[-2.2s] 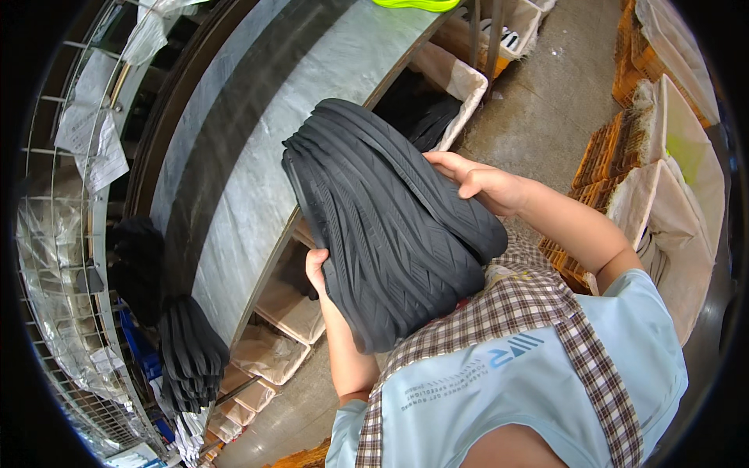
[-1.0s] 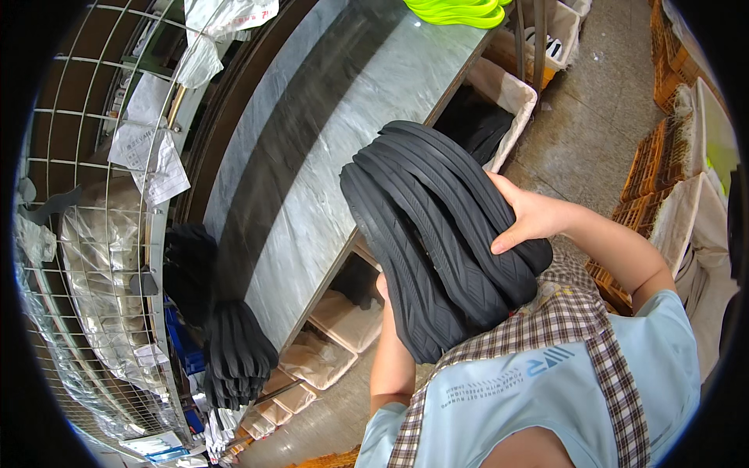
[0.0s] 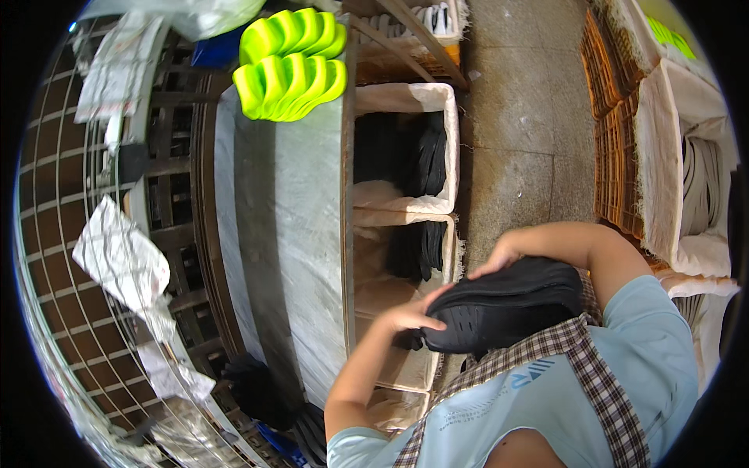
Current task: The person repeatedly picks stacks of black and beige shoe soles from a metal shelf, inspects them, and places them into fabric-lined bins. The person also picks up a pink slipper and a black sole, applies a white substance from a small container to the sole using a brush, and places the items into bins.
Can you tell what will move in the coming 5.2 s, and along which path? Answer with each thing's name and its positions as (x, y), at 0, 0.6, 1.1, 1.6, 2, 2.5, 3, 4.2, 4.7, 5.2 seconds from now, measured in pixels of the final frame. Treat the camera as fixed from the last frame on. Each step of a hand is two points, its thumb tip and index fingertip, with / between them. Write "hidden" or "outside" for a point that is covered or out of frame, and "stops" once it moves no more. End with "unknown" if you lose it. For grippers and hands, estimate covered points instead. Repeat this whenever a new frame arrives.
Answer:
stack of black shoe soles: (506, 307) (477, 259) (392, 137) (389, 164) stops
stack of black shoe soles: (311, 424) (311, 424) (311, 424) (311, 424) (311, 424) (311, 424) (333, 444) (430, 422) (464, 425) (459, 389)
left hand: (448, 330)/(454, 284) (445, 304)/(433, 286) (393, 170)/(385, 153) (404, 160)/(386, 149) (465, 290)/(463, 274) (401, 426)/(387, 426) (321, 458)/(312, 454) (424, 454)/(416, 451) (406, 458)/(420, 417) (419, 399)/(421, 378)
right hand: (467, 280)/(481, 292) (522, 190)/(518, 192) (566, 261)/(568, 265) (532, 249)/(533, 250) (527, 262)/(530, 258) (440, 357)/(432, 351) (363, 431)/(373, 424) (421, 408)/(424, 408) (464, 407)/(458, 399) (468, 342)/(466, 338)

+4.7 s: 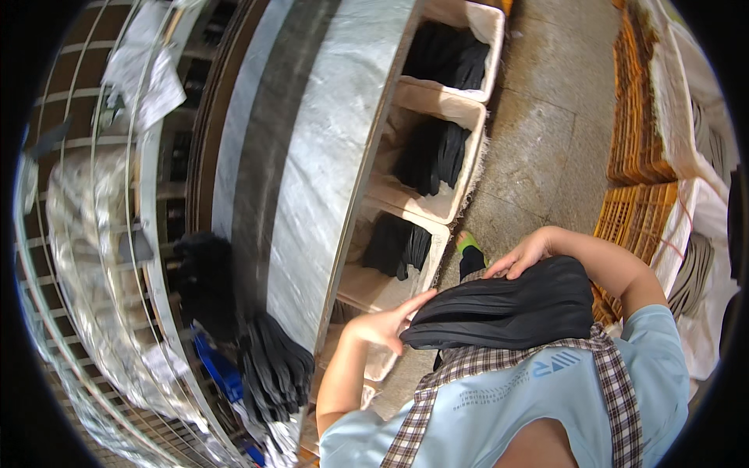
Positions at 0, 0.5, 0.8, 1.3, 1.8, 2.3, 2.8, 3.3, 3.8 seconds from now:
stack of black shoe soles: (503, 309) (487, 285) (393, 162) (406, 141) (409, 140) (412, 140) (395, 198) stops
left hand: (411, 361)/(439, 293) (426, 288)/(429, 266) (381, 189)/(366, 191) (388, 153)/(377, 140) (404, 139)/(400, 123) (412, 135)/(409, 124) (427, 230)/(429, 221) (230, 303)/(230, 305) (235, 289)/(239, 286)
right hand: (503, 281)/(485, 283) (498, 216)/(492, 222) (536, 219)/(533, 222) (545, 286)/(544, 288) (540, 268)/(539, 270) (541, 288)/(540, 288) (506, 250)/(509, 263) (496, 267)/(491, 264) (479, 304)/(476, 300)

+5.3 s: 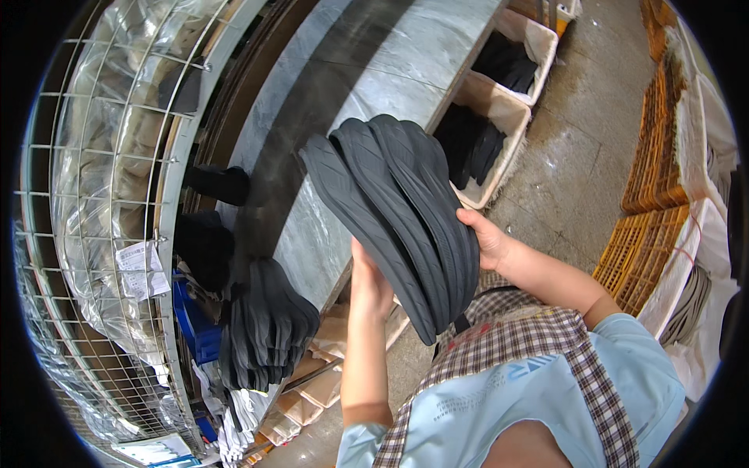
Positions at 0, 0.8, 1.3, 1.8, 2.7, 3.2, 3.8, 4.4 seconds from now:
stack of black shoe soles: (400, 216) (480, 213) (463, 179) (456, 173) (475, 171) (486, 218) (477, 242) (473, 240)
left hand: (363, 241)/(373, 226) (448, 190)/(475, 183) (430, 187)/(455, 175) (422, 185)/(445, 172) (407, 188)/(424, 174) (445, 241)/(468, 234) (395, 234)/(421, 215) (387, 235)/(416, 211)
right hand: (457, 209)/(425, 215) (531, 182)/(488, 200) (531, 225)/(517, 170) (527, 244)/(520, 172) (520, 227)/(522, 158) (512, 227)/(512, 171) (551, 206)/(515, 195) (554, 219)/(514, 199)

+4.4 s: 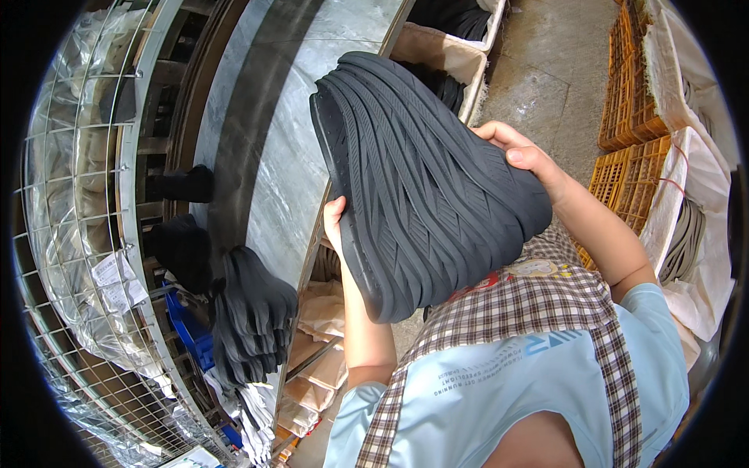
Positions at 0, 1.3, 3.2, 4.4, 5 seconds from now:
stack of black shoe soles: (424, 190) (512, 147) (377, 86) hidden hidden
left hand: (337, 201)/(365, 171) (464, 126)/(475, 124) (360, 104)/(353, 89) (196, 205)/(200, 204) (199, 196)/(205, 194)
right hand: (510, 152)/(465, 139) (545, 135)/(537, 117) (379, 112)/(379, 111) (488, 222)/(487, 220) (467, 276)/(470, 268)

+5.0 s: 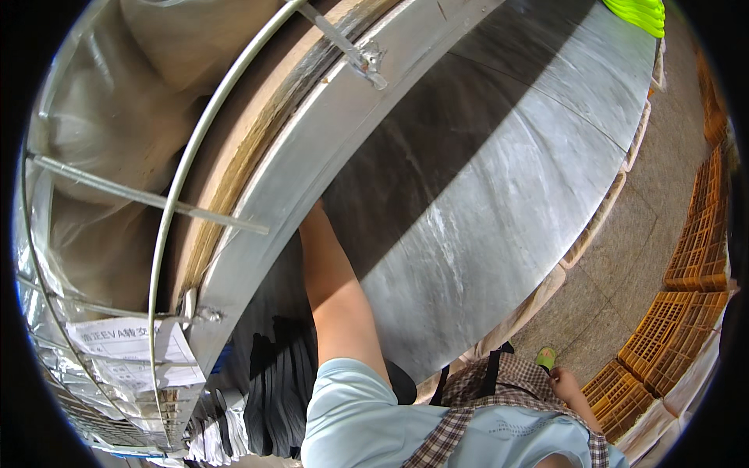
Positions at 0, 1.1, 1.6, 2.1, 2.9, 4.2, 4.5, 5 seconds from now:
stack of black shoe soles: hidden (494, 294) (513, 374) (487, 365) (496, 363) (496, 366) (516, 372) (539, 378)
left hand: (282, 185)/(288, 186) (498, 384)/(492, 387) (492, 441)/(485, 384) (490, 369)/(506, 341) (499, 382)/(514, 351) (494, 436)/(469, 387) (509, 441)/(481, 413) (520, 442)/(515, 425)
right hand: (550, 382)/(553, 375) (563, 309)/(521, 310) (564, 397)/(533, 373) (556, 419)/(559, 356) (557, 430)/(559, 370) (550, 445)/(585, 367) (561, 435)/(593, 360) (565, 409)/(589, 351)

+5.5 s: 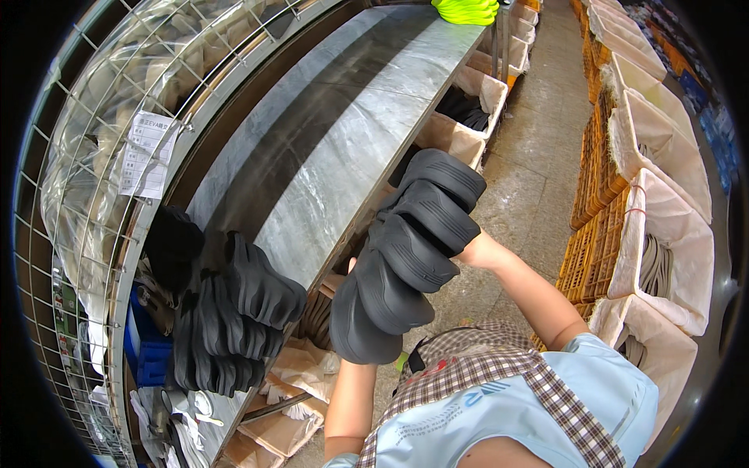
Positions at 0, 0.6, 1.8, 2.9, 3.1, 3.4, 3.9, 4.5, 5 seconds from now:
stack of black shoe soles: (404, 255) (400, 280) (377, 283) (366, 297) (361, 303) (334, 280) (281, 264) (275, 257) (275, 257)
left hand: (396, 320)/(377, 276) (334, 305)/(358, 279) (310, 315)/(333, 283) (310, 325)/(336, 293) (303, 303)/(343, 288) (269, 256)/(264, 258) (234, 242)/(251, 245) (171, 250)/(173, 257) (176, 242)/(185, 247)
right hand: (434, 253)/(431, 198) (451, 227)/(427, 227) (439, 241)/(406, 236) (416, 286)/(390, 242) (403, 291)/(382, 255) (362, 256)/(343, 259) (301, 247)/(296, 251) (312, 241)/(311, 241) (315, 237)/(320, 240)

